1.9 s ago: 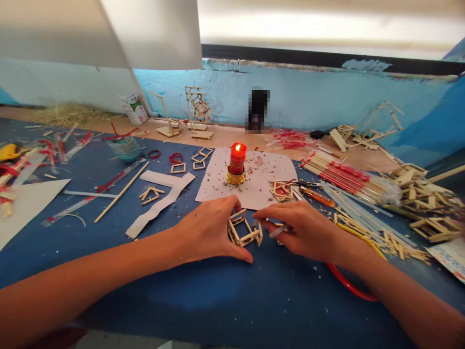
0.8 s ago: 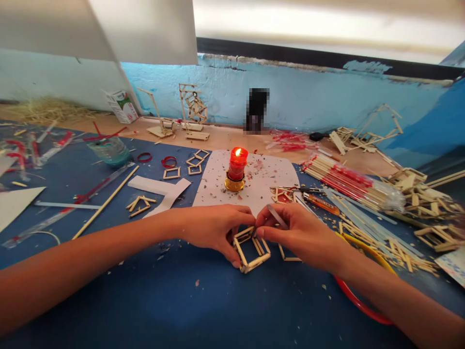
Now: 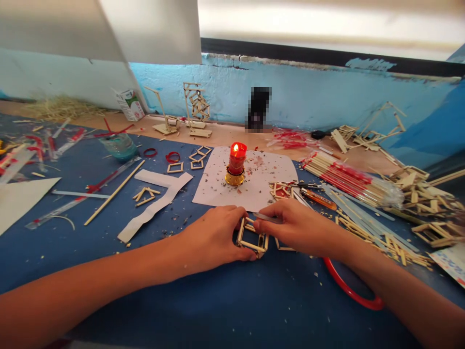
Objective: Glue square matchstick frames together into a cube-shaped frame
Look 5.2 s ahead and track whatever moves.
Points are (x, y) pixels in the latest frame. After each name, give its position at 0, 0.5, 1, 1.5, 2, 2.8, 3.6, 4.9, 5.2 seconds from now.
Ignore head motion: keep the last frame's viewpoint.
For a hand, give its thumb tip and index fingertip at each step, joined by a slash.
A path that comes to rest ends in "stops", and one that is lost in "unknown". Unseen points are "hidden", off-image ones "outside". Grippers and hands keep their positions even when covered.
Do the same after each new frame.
partly built matchstick cube frame: (251, 238) (252, 236) (254, 237) (254, 237) (254, 237) (256, 238) (259, 239) stops
translucent glue stick: (267, 218) (263, 217) (257, 214) (259, 213) (271, 215) (274, 214) (277, 216) (280, 196) (288, 189)
square matchstick frame: (258, 234) (258, 230) (260, 230) (260, 231) (261, 230) (263, 229) (265, 230) (267, 213) (271, 212)
left hand: (257, 257)/(245, 234) (251, 261)/(241, 235) (246, 254)/(243, 235) (246, 254)/(248, 233) (246, 254)/(246, 238) (246, 252)/(251, 228) (252, 254)/(264, 217) (255, 255)/(260, 206) (265, 211)/(261, 215)
right hand: (257, 224)/(278, 236) (256, 223)/(270, 236) (254, 224)/(262, 233) (252, 227)/(261, 233) (259, 223)/(266, 234) (263, 219)/(275, 231) (266, 225)/(270, 236) (268, 199)/(268, 208) (261, 199)/(267, 197)

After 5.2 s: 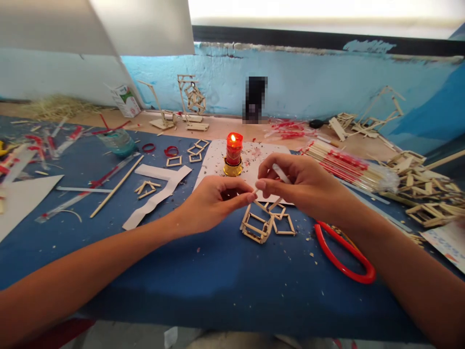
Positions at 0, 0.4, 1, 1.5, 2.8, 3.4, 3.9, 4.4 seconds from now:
translucent glue stick: (280, 174) (302, 169) (272, 199) (269, 199) (269, 208) (254, 207) (263, 206) (262, 210)
square matchstick frame: (265, 197) (258, 174) (262, 211) (262, 215) (260, 226) stops
left hand: (259, 196)/(256, 201) (251, 179)/(249, 191) (250, 246)/(261, 193) (252, 240)/(259, 217) (251, 247)/(248, 227) (250, 248)/(243, 230) (252, 247)/(247, 231) (250, 246)/(244, 235)
right hand: (254, 184)/(261, 183) (267, 177)/(269, 186) (262, 207)/(279, 214) (259, 212)/(277, 219) (256, 222)/(275, 222) (253, 219)/(269, 226) (251, 217)/(280, 225) (252, 217)/(268, 231)

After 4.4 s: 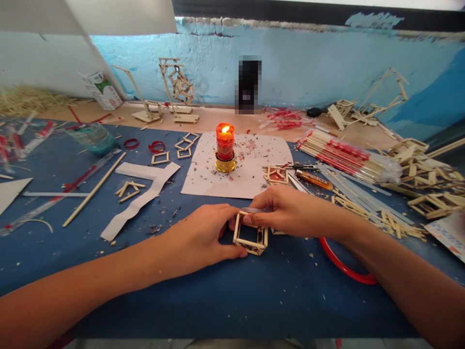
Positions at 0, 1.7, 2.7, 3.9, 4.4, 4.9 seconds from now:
partly built matchstick cube frame: (250, 234) (237, 224) (234, 227) (234, 228) (227, 232) (225, 234)
translucent glue stick: (258, 210) (345, 154) (283, 205) (281, 208) (279, 225) (261, 239)
square matchstick frame: (256, 227) (242, 216) (244, 220) (244, 219) (239, 224) (239, 224)
square matchstick frame: (269, 208) (269, 208) (269, 208) (267, 207) (269, 229) hidden
left hand: (245, 251)/(238, 238) (228, 240)/(231, 218) (228, 244)/(235, 221) (226, 245)/(236, 221) (216, 246)/(232, 225) (211, 245)/(232, 227)
right hand: (246, 220)/(265, 234) (316, 158)/(321, 170) (273, 208)/(270, 213) (270, 214)/(274, 222) (274, 231)/(267, 228) (252, 234)/(228, 232)

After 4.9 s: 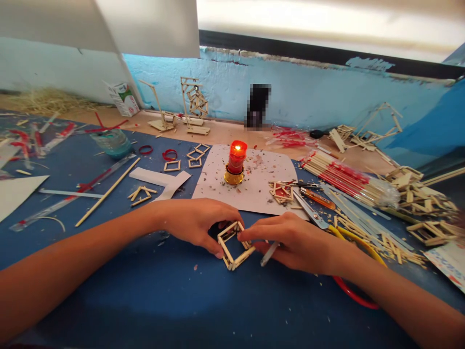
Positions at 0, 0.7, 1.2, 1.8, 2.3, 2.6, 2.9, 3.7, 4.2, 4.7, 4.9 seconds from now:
partly built matchstick cube frame: (235, 245) (244, 238) (246, 243) (243, 246) (244, 246) (234, 241) (233, 237) stops
translucent glue stick: (270, 253) (279, 255) (275, 262) (278, 262) (275, 259) (303, 216) (317, 192) (298, 176) (332, 164) (330, 171) (357, 162)
square matchstick frame: (246, 237) (256, 236) (249, 230) (248, 229) (247, 226) (274, 208) (291, 199) stops
square matchstick frame: (281, 190) (281, 190) (281, 190) (281, 190) (281, 190) (281, 190) (281, 190) (284, 188) (296, 173) (322, 167) (350, 160)
left hand: (220, 256)/(240, 238) (247, 256)/(253, 230) (249, 255)/(254, 231) (245, 253)/(254, 228) (249, 258)/(256, 228) (239, 252)/(252, 224) (238, 248)/(250, 220) (236, 250)/(251, 222) (238, 244)/(250, 218) stops
right hand: (260, 247)/(237, 243) (268, 252)/(264, 256) (271, 253)/(263, 260) (271, 257)/(262, 259) (266, 257)/(248, 242) (290, 217)/(286, 218) (303, 190)/(297, 186) (279, 191)/(279, 182) (301, 179)/(292, 160) (326, 157)/(316, 160) (357, 147)/(329, 152)

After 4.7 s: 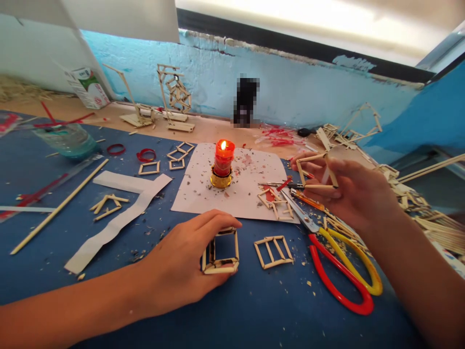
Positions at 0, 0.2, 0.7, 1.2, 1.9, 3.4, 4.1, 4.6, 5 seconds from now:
partly built matchstick cube frame: (221, 251) (221, 251) (221, 252) (210, 274) (206, 279) (213, 268) (217, 259) (217, 250) (200, 243)
translucent glue stick: (325, 176) (356, 168) (365, 189) (271, 257) (272, 276) (261, 234) (260, 230) (268, 229) (302, 224)
square matchstick frame: (317, 172) (347, 165) (311, 201) (238, 254) (232, 260) (231, 255) (231, 250) (236, 242) (257, 236)
left hand: (226, 262)/(241, 230) (228, 263)/(240, 231) (227, 258)/(241, 227) (223, 257)/(230, 224) (220, 260)/(234, 236) (228, 262)/(233, 231) (228, 265)/(233, 234) (226, 256)/(230, 224) (231, 262)/(229, 210)
right hand: (322, 161)/(310, 163) (357, 151)/(325, 156) (325, 197)/(295, 182) (219, 284)/(230, 223) (218, 305)/(227, 228) (219, 254)/(216, 235) (226, 237)/(220, 241) (231, 232)/(225, 236) (260, 216)/(244, 231)

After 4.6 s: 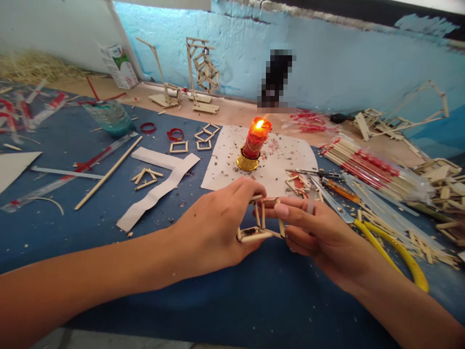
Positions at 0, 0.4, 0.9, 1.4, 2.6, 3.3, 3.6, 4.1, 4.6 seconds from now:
partly built matchstick cube frame: (254, 222) (241, 212) (241, 212) hidden (255, 206) (265, 217) (260, 225) (261, 230) (255, 230)
translucent glue stick: (311, 207) (357, 203) (345, 230) (353, 209) hidden (309, 239) (296, 253) (308, 262) (299, 257)
square matchstick frame: (272, 217) (299, 213) (292, 232) (299, 214) (281, 202) (277, 221) (269, 230) (272, 236) (268, 236)
left hand: (257, 231)/(263, 201) (265, 235)/(265, 186) (283, 215)/(282, 219) (263, 222)/(278, 226) (256, 213)/(250, 199) (258, 219)/(270, 190) (249, 214)/(263, 219) (261, 222)/(261, 235) (256, 213)/(266, 226)
right hand: (271, 206)/(257, 211) (305, 192)/(282, 207) (296, 212)/(277, 245) (305, 201)/(280, 227) (272, 216)/(278, 237) (263, 242)/(264, 196) (259, 245)/(257, 204) (266, 246)/(261, 215) (267, 246)/(255, 215)

